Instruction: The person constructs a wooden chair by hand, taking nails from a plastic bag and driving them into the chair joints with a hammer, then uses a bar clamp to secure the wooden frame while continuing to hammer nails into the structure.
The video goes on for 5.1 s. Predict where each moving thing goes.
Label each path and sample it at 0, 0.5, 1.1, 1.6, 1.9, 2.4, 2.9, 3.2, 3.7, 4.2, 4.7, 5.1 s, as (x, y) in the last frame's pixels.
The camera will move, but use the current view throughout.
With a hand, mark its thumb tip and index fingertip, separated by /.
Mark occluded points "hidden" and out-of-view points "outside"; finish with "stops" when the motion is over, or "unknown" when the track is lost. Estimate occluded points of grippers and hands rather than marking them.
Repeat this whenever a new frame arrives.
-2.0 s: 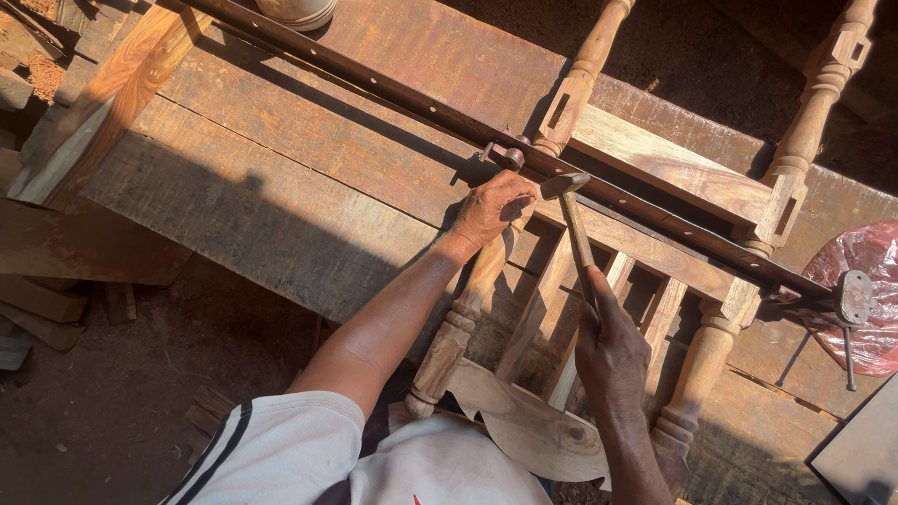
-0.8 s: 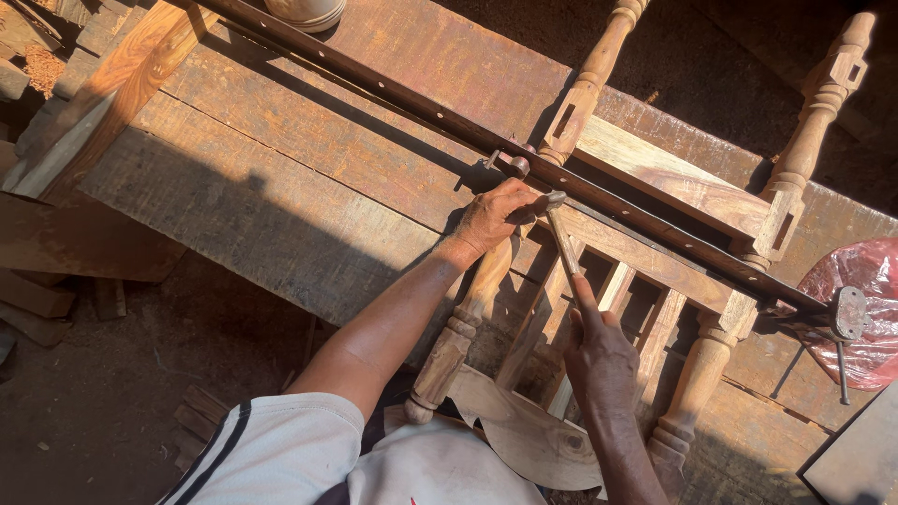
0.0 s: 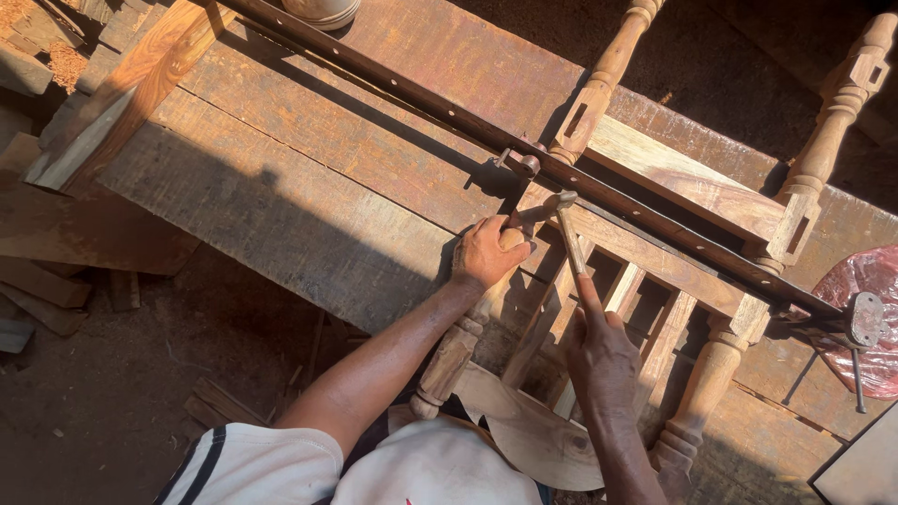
hammer with wooden handle: (574, 251) (573, 243) (577, 257) (569, 264) (580, 268) (582, 274) (801, 481) outside outside stops
long metal bar clamp: (530, 154) (530, 154) (530, 154) (530, 154) (530, 154) (530, 154) (530, 154) (530, 154) (519, 147) (490, 145) (508, 145) (510, 151)
left hand: (527, 252)/(509, 225) (525, 252)/(500, 224) (528, 254)/(508, 228) (530, 252)/(508, 224) (530, 247)/(504, 218) (534, 241)/(508, 215) (398, 251)/(403, 229) (419, 285)/(415, 265) (585, 388)/(583, 376) (605, 392)/(601, 380) stops
right hand: (576, 322)/(585, 281) (577, 317)/(587, 277) (584, 314)/(605, 278) (573, 318)/(584, 279) (585, 308)/(603, 272) (582, 317)/(588, 282) (750, 491)/outside (756, 494)/outside outside (823, 331)/(819, 345) (870, 345)/(880, 353) (881, 327)/(873, 312)

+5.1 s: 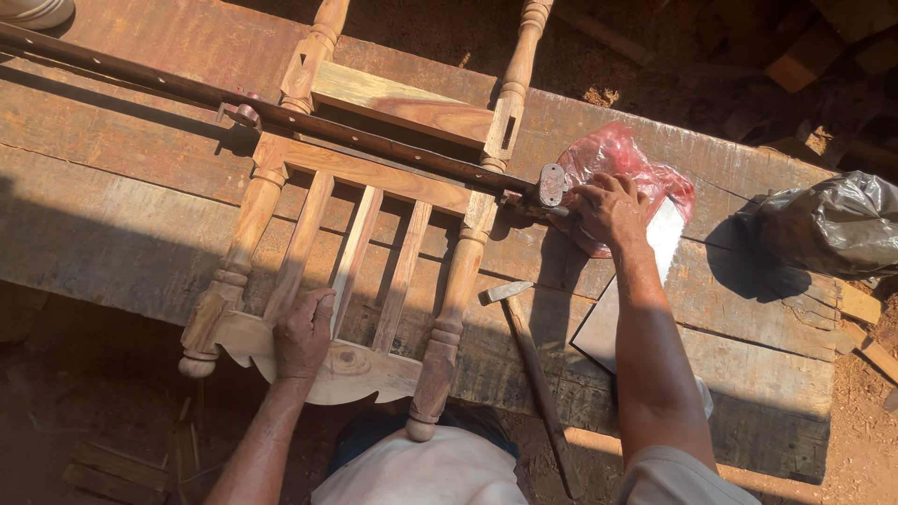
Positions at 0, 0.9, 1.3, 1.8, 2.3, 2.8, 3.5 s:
long metal bar clamp: (246, 108) (223, 105) (226, 102) (209, 95) (204, 90) (196, 92) (203, 99)
right hand: (587, 200)/(582, 190) (576, 161)/(593, 174) (590, 146)/(590, 167) (586, 240)/(570, 255) (581, 193)/(592, 197) (600, 137)/(601, 152) (582, 192)/(595, 194)

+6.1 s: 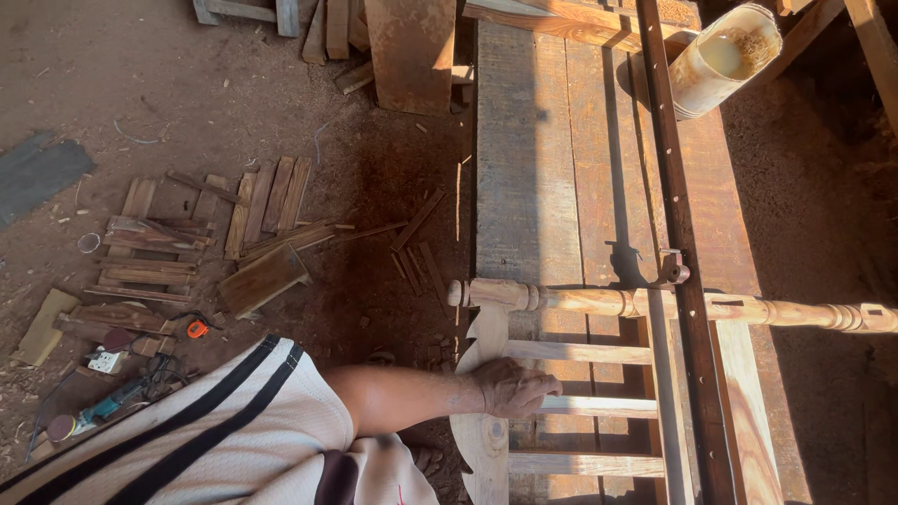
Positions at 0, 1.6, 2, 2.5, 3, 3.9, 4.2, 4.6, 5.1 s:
long metal bar clamp: hidden (528, 124) (545, 103) outside outside (638, 165) stops
left hand: (540, 396)/(553, 390) (528, 210)/(538, 212) (540, 94)/(547, 94) (375, 116)/(376, 116) (431, 108)/(433, 111) (407, 149)/(411, 155) (422, 181)/(429, 185) (457, 245)/(465, 248) (589, 414)/(590, 419)

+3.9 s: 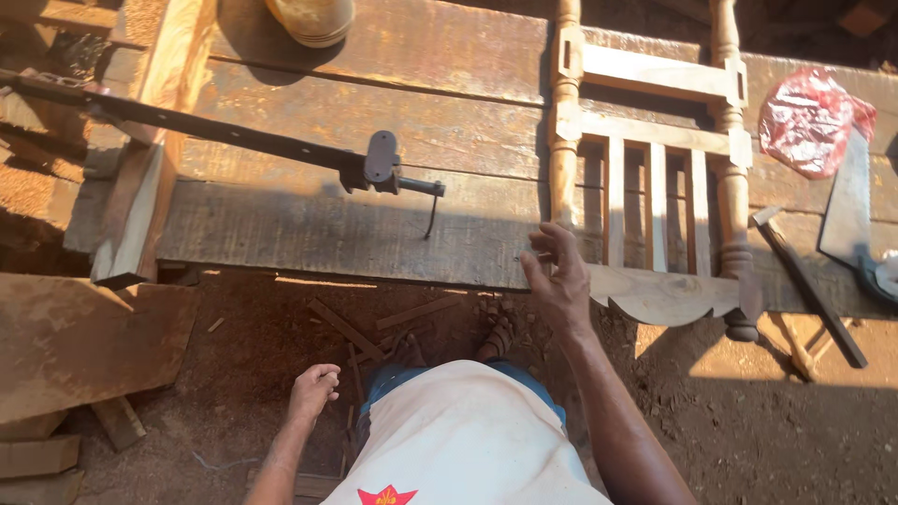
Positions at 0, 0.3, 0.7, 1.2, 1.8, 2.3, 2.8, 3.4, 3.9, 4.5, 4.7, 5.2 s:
hammer with wooden handle: (800, 278) (800, 278) (800, 278) (795, 286) (800, 266) (855, 174) (827, 171) (806, 178) (825, 169) (796, 182) (851, 157) (818, 168)
left hand: (333, 375)/(337, 368) (389, 359)/(389, 349) (522, 334)/(516, 323) (705, 229)/(704, 228) (754, 150)/(748, 149) (752, 149)/(746, 149) (741, 155)/(738, 151) (739, 156)/(737, 153) (733, 152)/(737, 147) (718, 147)/(731, 135) stops
right hand: (524, 254)/(541, 227) (686, 342)/(693, 339) (807, 364)/(824, 364) (787, 318)/(801, 304) (785, 309)/(773, 316) (839, 235)/(852, 209) (818, 227)/(827, 198) (811, 231)/(814, 202) (828, 228)/(837, 198) (806, 229)/(813, 198) (848, 221)/(868, 188) (836, 214)/(861, 184)

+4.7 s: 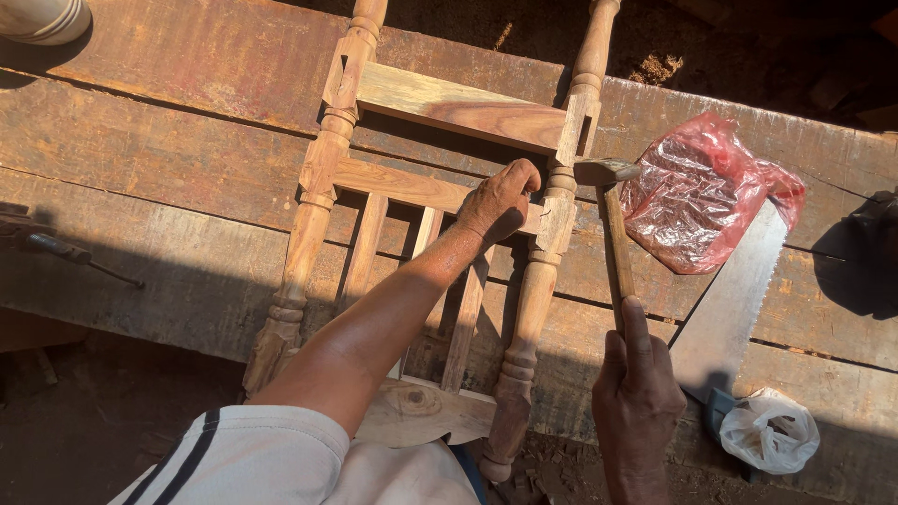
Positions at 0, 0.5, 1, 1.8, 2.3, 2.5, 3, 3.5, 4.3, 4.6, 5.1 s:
hammer with wooden handle: (620, 252) (589, 257) (581, 262) (578, 261) (604, 258) (623, 275) (587, 268) (591, 284) (606, 346) stops
left hand: (516, 195)/(526, 184) (511, 192)/(525, 183) (514, 191)/(527, 184) (514, 193)/(528, 190) (515, 193)/(528, 192) (515, 193)/(528, 192) (516, 193)/(529, 194) (533, 198)/(540, 187) (563, 231)/(551, 180) (567, 283)/(552, 222) (557, 313)/(545, 255)
right hand: (607, 344)/(628, 306) (602, 327)/(630, 294) (590, 330)/(600, 290) (589, 333)/(598, 293) (604, 337)/(620, 300) (609, 340)/(642, 320) (583, 339)/(596, 301) (589, 338)/(609, 309) (801, 440)/(802, 432) (782, 454)/(794, 449) (758, 431)/(770, 425)

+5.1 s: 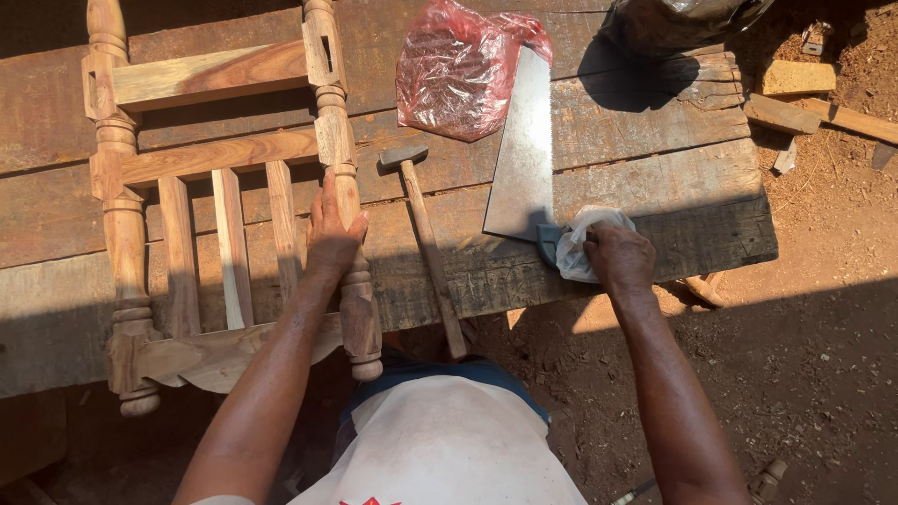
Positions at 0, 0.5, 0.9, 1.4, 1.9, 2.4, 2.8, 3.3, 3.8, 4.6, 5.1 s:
hammer with wooden handle: (427, 238) (427, 238) (427, 238) (427, 238) (427, 238) (427, 238) (427, 238) (427, 238) (427, 238) (425, 234) (432, 181)
small metal nails: hidden hidden (580, 238) (508, 270) (477, 263) (464, 254) (461, 252) (464, 261) (406, 214) (321, 144) (327, 150)
left hand: (367, 219)/(326, 171) (359, 220)/(320, 186) (456, 229)/(457, 209) (496, 258)/(506, 259) (464, 247)/(475, 249) (448, 250)/(461, 248) (449, 254)/(460, 252) (454, 263)/(457, 243) (441, 272)/(455, 266) (322, 150)/(324, 146) (328, 154)/(329, 151)
right hand: (582, 247)/(592, 238) (591, 249)/(599, 251) (576, 249)/(583, 243) (511, 273)/(514, 270) (488, 269)/(483, 260) (521, 253)/(518, 251) (513, 295)/(516, 286) (464, 279)/(469, 275) (482, 283)/(485, 291) (427, 295)/(447, 255) (430, 250)/(439, 238)

